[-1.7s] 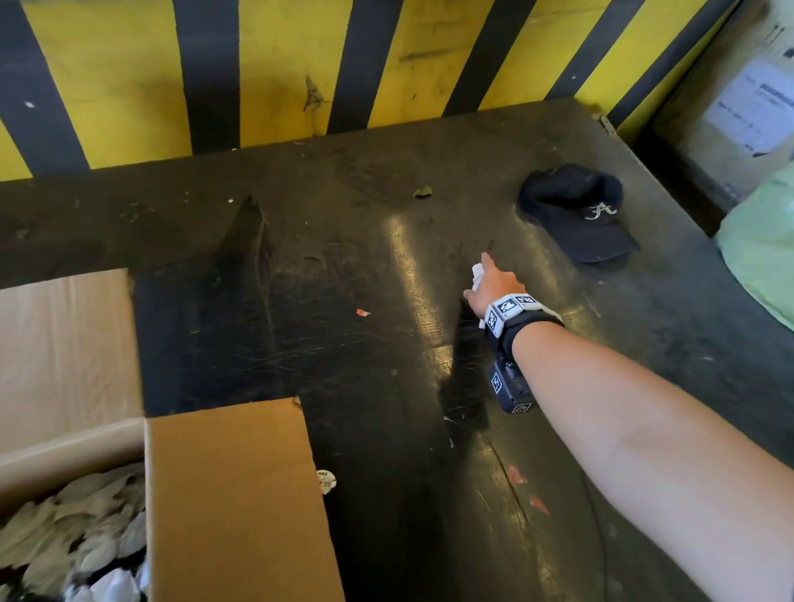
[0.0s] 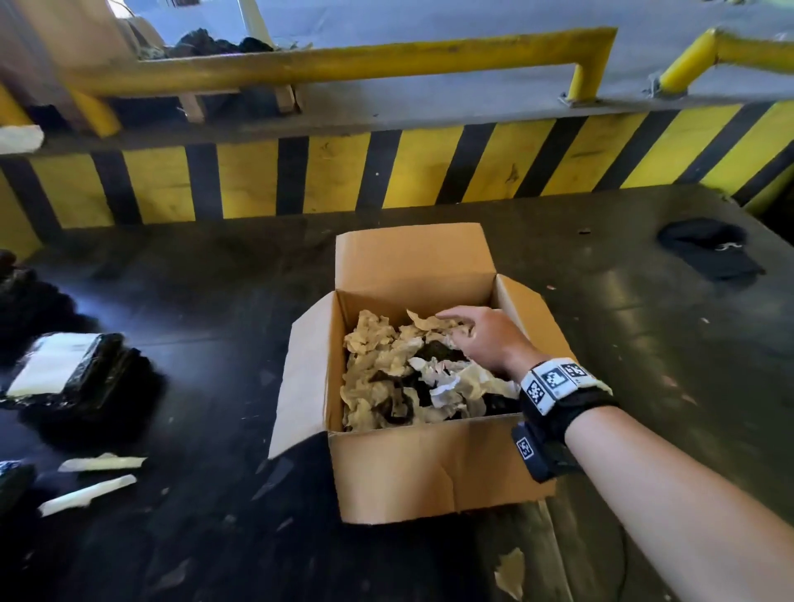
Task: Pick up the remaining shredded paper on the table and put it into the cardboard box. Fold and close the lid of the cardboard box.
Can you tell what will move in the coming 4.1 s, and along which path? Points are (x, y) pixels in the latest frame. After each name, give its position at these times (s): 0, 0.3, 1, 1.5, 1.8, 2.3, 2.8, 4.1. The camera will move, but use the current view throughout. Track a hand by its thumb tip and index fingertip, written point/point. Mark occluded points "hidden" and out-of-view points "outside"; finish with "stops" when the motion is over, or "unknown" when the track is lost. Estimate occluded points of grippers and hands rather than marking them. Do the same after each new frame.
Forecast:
brown cardboard box: (424, 379) (428, 374) (426, 372) (426, 366) (423, 361) (415, 358) (419, 357) (422, 359)

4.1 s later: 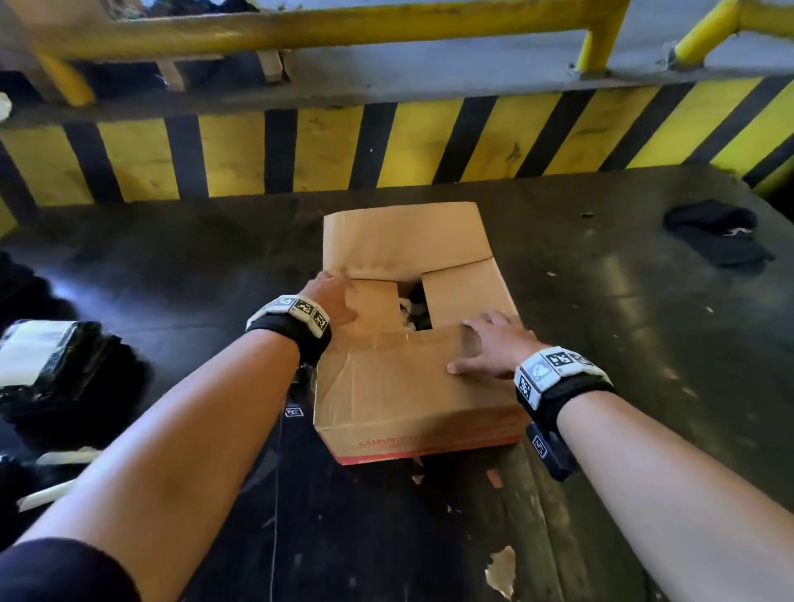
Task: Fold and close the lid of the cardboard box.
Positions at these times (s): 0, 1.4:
left hand: (356, 318)/(353, 294) (353, 339)/(355, 326)
right hand: (448, 369)/(467, 319) (443, 376)/(490, 322)

